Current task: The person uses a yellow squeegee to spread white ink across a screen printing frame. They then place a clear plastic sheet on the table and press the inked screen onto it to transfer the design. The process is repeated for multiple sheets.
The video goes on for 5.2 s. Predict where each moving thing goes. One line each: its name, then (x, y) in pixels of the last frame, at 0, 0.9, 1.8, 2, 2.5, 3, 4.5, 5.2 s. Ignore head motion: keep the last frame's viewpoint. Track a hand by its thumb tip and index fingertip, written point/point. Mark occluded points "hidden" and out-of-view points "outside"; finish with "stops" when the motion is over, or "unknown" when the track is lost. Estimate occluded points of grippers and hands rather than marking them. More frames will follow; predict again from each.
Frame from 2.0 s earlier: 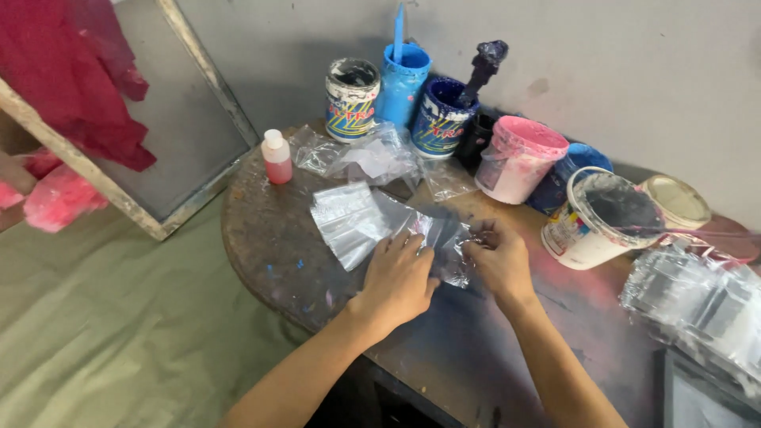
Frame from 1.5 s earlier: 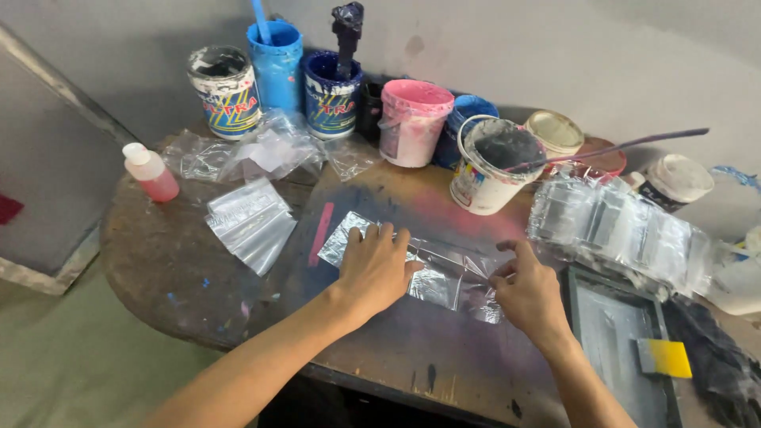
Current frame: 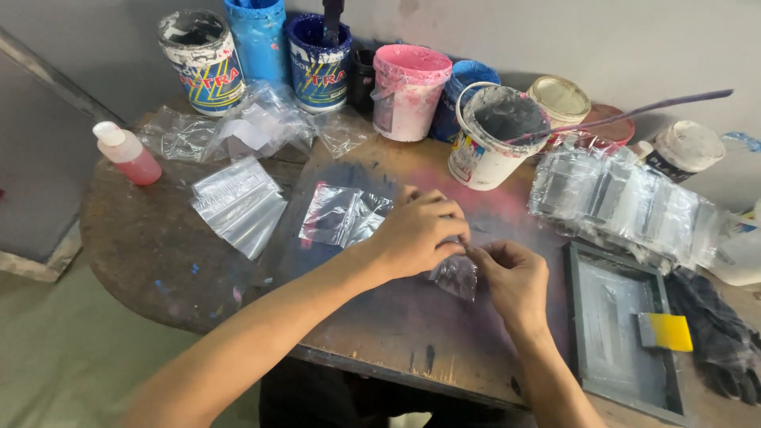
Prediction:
clear plastic strip with four panels: (390, 231) (419, 230) (402, 223) (418, 232) (432, 243) (404, 232) (414, 235) (433, 234)
small crinkled clear plastic scrap: hidden hidden hidden hidden hidden hidden (291, 199) (286, 247)
left hand: (461, 247)/(461, 240) (425, 172)/(424, 180) (454, 255)/(444, 256) (456, 296)/(454, 271) (402, 245)/(369, 197) (368, 222)/(337, 186) (369, 307)/(365, 260) (391, 295)/(388, 238)
right hand: (467, 250)/(473, 252) (421, 261)/(428, 259) (459, 205)/(453, 203) (466, 196)/(457, 200) (523, 247)/(508, 231) (510, 251)/(507, 240) (283, 190)/(304, 188) (424, 217)/(432, 200)

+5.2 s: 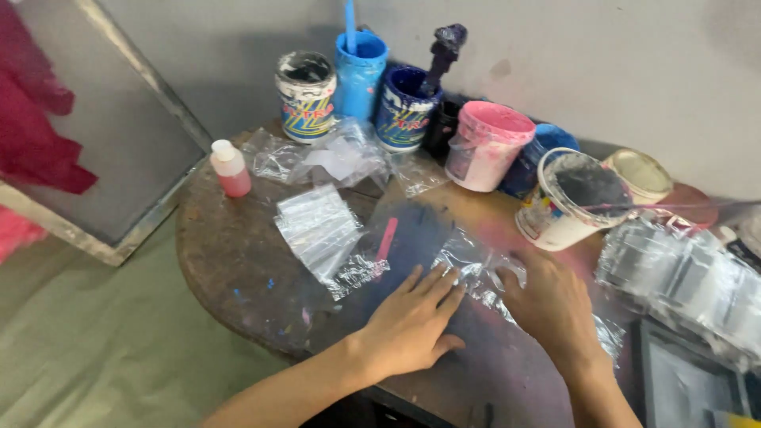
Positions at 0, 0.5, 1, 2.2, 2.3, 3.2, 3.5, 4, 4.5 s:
clear plastic strip with four panels: (511, 291) (533, 315) (526, 317) (531, 331) (530, 331) (529, 329) (529, 331) (511, 320) (511, 320)
dark screen printing frame: (702, 386) (702, 386) (702, 386) (702, 386) (702, 386) (702, 386) (702, 386) (702, 386) outside
left hand: (461, 344)/(463, 286) (491, 374)/(480, 310) (494, 335)/(498, 289) (502, 368)/(501, 305) (501, 367)/(500, 304) (495, 361)/(482, 293) (494, 363)/(482, 293) (617, 387)/(602, 342) (675, 408)/(646, 379)
right hand: (505, 272)/(511, 256) (539, 357)/(568, 335) (543, 363)/(563, 331) (558, 384)/(585, 353) (559, 382)/(586, 353) (557, 382)/(585, 357) (555, 382)/(583, 356) outside outside

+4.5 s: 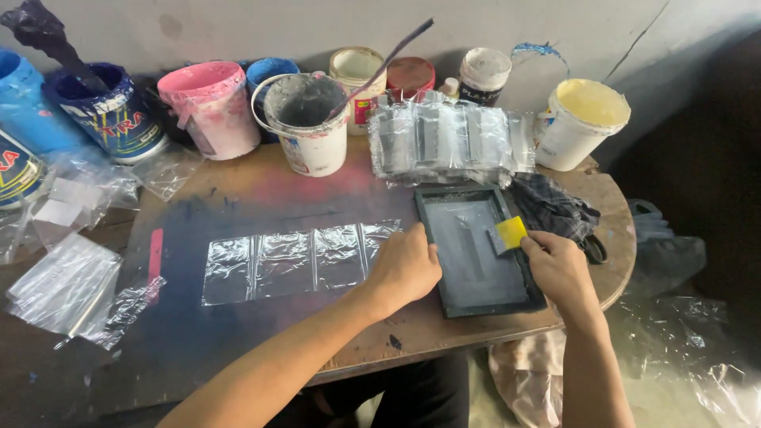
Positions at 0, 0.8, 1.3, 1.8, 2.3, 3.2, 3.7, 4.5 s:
dark screen printing frame: (478, 251) (398, 246) (393, 245) (391, 247) (381, 249) stops
yellow squeegee: (508, 235) (429, 230) (424, 230) (422, 232) (417, 231) (389, 217) (381, 222) (382, 210)
left hand: (429, 250)/(417, 239) (343, 250)/(339, 229) (338, 249)/(333, 230) (332, 250)/(327, 230) (331, 252)/(330, 224) (341, 258)/(336, 216) (345, 259)/(335, 222) (345, 258)/(335, 222)
right hand: (525, 239)/(524, 231) (444, 229)/(447, 226) (438, 232)/(440, 229) (437, 231)/(440, 231) (424, 226)/(435, 223) (386, 225)/(389, 210) (386, 222)/(381, 219) (387, 206)/(380, 203)

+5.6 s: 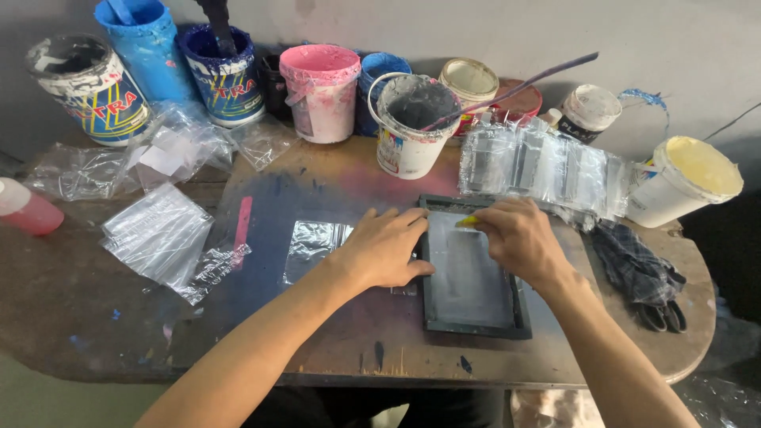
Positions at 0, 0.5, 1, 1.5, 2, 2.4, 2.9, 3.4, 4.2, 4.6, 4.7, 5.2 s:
yellow squeegee: (468, 222) (466, 283) (484, 253) (454, 243) (465, 289) (463, 219) (470, 298) (477, 223) (475, 300) (459, 212) (453, 222) (467, 285)
right hand: (482, 218)/(471, 216) (490, 283)/(472, 284) (492, 251)/(486, 248) (466, 235)/(456, 240) (477, 291)/(471, 283) (474, 213)/(465, 216) (487, 292)/(473, 300) (488, 224)/(479, 217) (494, 301)/(483, 293) (465, 210)/(459, 211) (462, 216)/(455, 221) (480, 281)/(469, 284)

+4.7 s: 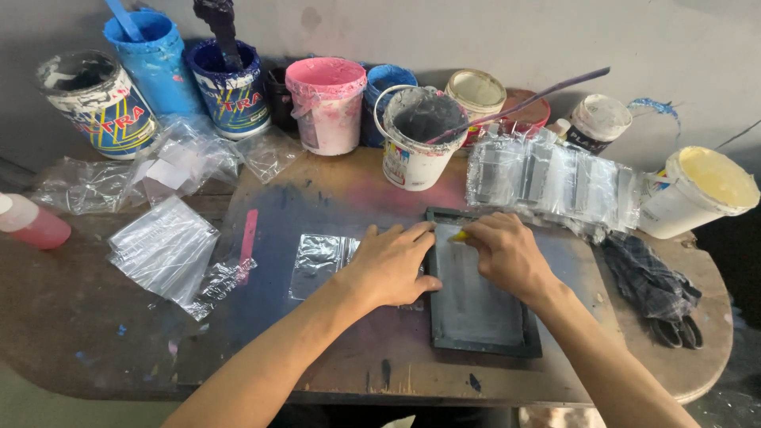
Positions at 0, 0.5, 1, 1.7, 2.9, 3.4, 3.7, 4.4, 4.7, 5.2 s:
yellow squeegee: (460, 237) (474, 303) (468, 244) (475, 250) (482, 246) (465, 292) (469, 329) (513, 282) stops
left hand: (439, 281)/(431, 243) (440, 286)/(431, 242) (437, 283)/(430, 243) (441, 287)/(430, 243) (439, 286)/(431, 244) (441, 286)/(430, 244) (438, 287)/(431, 245) (438, 288)/(427, 248) (435, 286)/(426, 246) (422, 268)/(409, 271)
right hand: (470, 231)/(463, 236) (488, 299)/(476, 302) (480, 241)/(471, 242) (491, 249)/(482, 250) (497, 244)/(485, 245) (481, 287)/(468, 293) (484, 323)/(473, 330) (520, 278)/(529, 267) (515, 284)/(540, 271) (520, 308)/(525, 289)

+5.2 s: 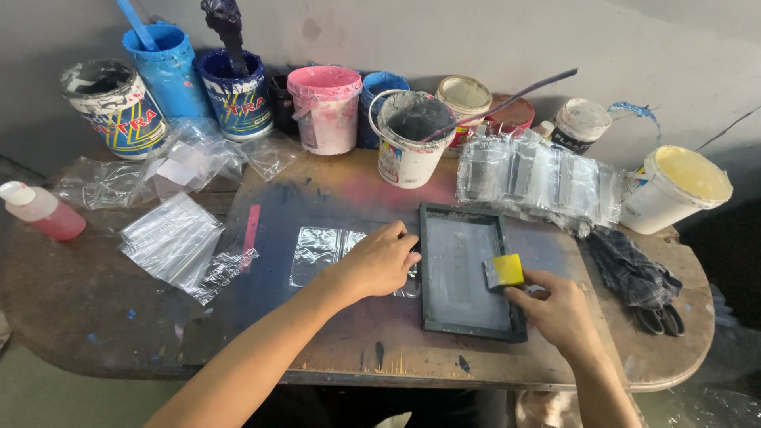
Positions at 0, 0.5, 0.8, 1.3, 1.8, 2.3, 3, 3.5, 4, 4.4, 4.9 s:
clear plastic strip with four panels: (342, 251) (342, 251) (344, 252) (348, 252) (380, 265) (377, 265) (488, 277) stops
dark screen printing frame: (470, 271) (471, 267) (472, 266) (480, 262) (554, 282) (551, 286) (493, 273) (425, 267) (424, 265) (409, 255) (385, 218)
yellow squeegee: (504, 271) (507, 268) (510, 268) (521, 268) (594, 285) (591, 291) (533, 275) (462, 267) (460, 264) (445, 251) (424, 211)
left hand: (415, 255)/(403, 259) (405, 265)/(398, 263) (404, 266)/(395, 264) (405, 264)/(402, 262) (405, 263)/(408, 252) (440, 287)/(437, 256) (431, 238)/(420, 259) (379, 257)/(365, 241) (378, 254)/(369, 249) (362, 247)/(352, 235) (331, 211)/(310, 232)
right hand: (509, 289)/(514, 273) (512, 291)/(518, 271) (514, 291)/(519, 270) (525, 290)/(533, 266) (602, 308)/(608, 289) (598, 315)/(605, 295) (541, 300)/(546, 278) (475, 285)/(482, 267) (503, 284)/(504, 265) (492, 287)/(492, 264) (352, 330)/(361, 292)

